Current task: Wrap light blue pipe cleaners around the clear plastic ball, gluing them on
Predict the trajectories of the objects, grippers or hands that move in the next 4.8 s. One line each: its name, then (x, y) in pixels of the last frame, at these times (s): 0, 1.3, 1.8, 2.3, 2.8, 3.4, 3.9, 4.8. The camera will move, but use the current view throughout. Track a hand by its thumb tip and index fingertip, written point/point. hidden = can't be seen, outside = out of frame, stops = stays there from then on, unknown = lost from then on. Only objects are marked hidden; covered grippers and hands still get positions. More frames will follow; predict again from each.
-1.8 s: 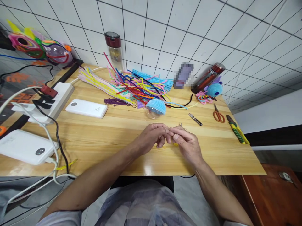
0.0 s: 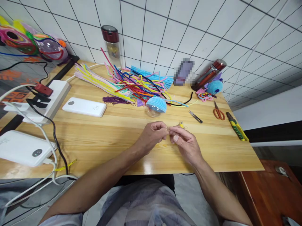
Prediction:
clear plastic ball wrapped in light blue pipe cleaners: (156, 107) (156, 107) (157, 106) (160, 112) (162, 110) (162, 112) (161, 119) (160, 118)
left hand: (167, 133)/(165, 135) (146, 105)/(142, 102) (162, 109)/(152, 100) (165, 122)/(156, 102) (165, 112)/(155, 99) (165, 117)/(157, 101) (164, 123)/(163, 108) (161, 126)/(162, 108)
right hand: (173, 136)/(169, 129) (185, 141)/(184, 132) (190, 132)/(189, 124) (163, 120)/(165, 105) (165, 119)/(170, 102) (165, 121)/(170, 104) (172, 116)/(168, 111) (166, 117)/(166, 119)

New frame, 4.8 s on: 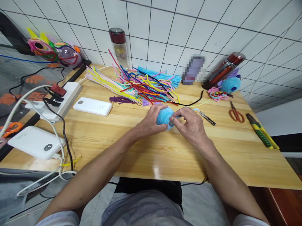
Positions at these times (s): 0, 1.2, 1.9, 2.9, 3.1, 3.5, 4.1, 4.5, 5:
left hand: (167, 126)/(168, 107) (169, 123)/(168, 108) (171, 128)/(166, 107) (170, 123)/(165, 108) (170, 128)/(166, 108) (171, 129)/(165, 108) (171, 122)/(162, 110) (169, 122)/(167, 107) (170, 122)/(167, 108)

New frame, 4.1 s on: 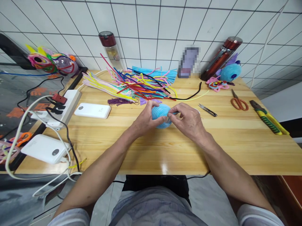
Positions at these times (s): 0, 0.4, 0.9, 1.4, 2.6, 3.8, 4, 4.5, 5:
left hand: (167, 117)/(158, 107) (166, 118)/(163, 103) (166, 117)/(164, 104) (166, 120)/(164, 104) (167, 117)/(160, 106) (163, 115)/(160, 105) (164, 115)/(160, 105) (166, 116)/(160, 106) (163, 115)/(159, 102)

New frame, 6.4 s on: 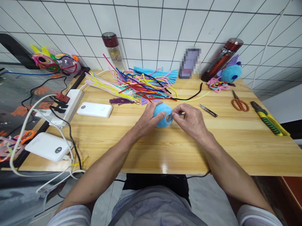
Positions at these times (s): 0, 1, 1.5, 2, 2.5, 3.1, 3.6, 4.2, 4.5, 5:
left hand: (165, 114)/(163, 103) (153, 102)/(156, 104) (153, 100)/(149, 105) (146, 92)/(145, 99) (152, 98)/(151, 107) (156, 103)/(155, 112) (158, 105)/(156, 115) (157, 105)/(154, 116) (157, 106)/(156, 116) (158, 104)/(155, 114)
right hand: (175, 114)/(173, 116) (175, 114)/(173, 115) (174, 114)/(173, 116) (173, 111)/(171, 113) (167, 103)/(163, 100) (160, 105)/(156, 101) stops

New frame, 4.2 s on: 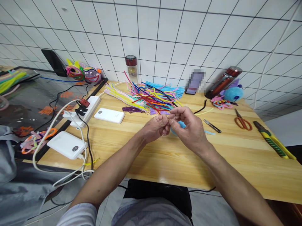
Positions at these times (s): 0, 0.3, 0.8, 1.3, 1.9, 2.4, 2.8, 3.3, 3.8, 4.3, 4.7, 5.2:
clear plastic ball wrapped in light blue pipe cleaners: (178, 126) (178, 126) (178, 126) (178, 126) (178, 126) (178, 126) (178, 126) (178, 126) (178, 126) (189, 126) (189, 126) (178, 122)
left hand: (170, 118)/(165, 126) (170, 118)/(166, 127) (170, 117)/(165, 124) (167, 113)/(163, 124) (168, 119)/(169, 126) (168, 118)/(168, 126) (171, 121)/(168, 129) (172, 119)/(170, 127) (166, 112)/(164, 118) (178, 135)/(182, 115) (181, 137)/(187, 119) (178, 131)/(179, 114)
right hand: (171, 120)/(170, 113) (171, 119)/(168, 114) (172, 119)/(169, 114) (174, 117)/(173, 115) (170, 119)/(168, 114) (171, 119)/(171, 112) (172, 120)/(169, 114) (171, 122)/(170, 116) (200, 120)/(196, 117) (201, 125)/(195, 126) (191, 129)/(190, 129) (184, 124)/(185, 125)

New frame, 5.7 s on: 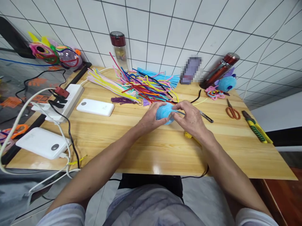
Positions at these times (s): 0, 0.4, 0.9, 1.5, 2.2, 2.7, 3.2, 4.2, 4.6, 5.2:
clear plastic ball wrapped in light blue pipe cleaners: (166, 114) (164, 109) (153, 100) (146, 96) (159, 99) (163, 101) (165, 102) (168, 104) stops
yellow hot glue gun: (188, 134) (188, 134) (190, 133) hidden (204, 119) (190, 111) (191, 113) (194, 113) stops
left hand: (169, 119)/(167, 105) (165, 116)/(161, 101) (158, 106)/(149, 93) (150, 100)/(140, 89) (162, 106)/(151, 91) (166, 111)/(155, 95) (167, 112)/(157, 95) (167, 112)/(158, 96) stops
right hand: (175, 113)/(174, 111) (198, 138)/(197, 130) (195, 139)/(191, 132) (249, 143)/(230, 136) (191, 127)/(187, 119) (184, 121)/(180, 118) (183, 123)/(180, 121) (184, 122)/(182, 124) (183, 122)/(183, 125) (184, 122)/(185, 125)

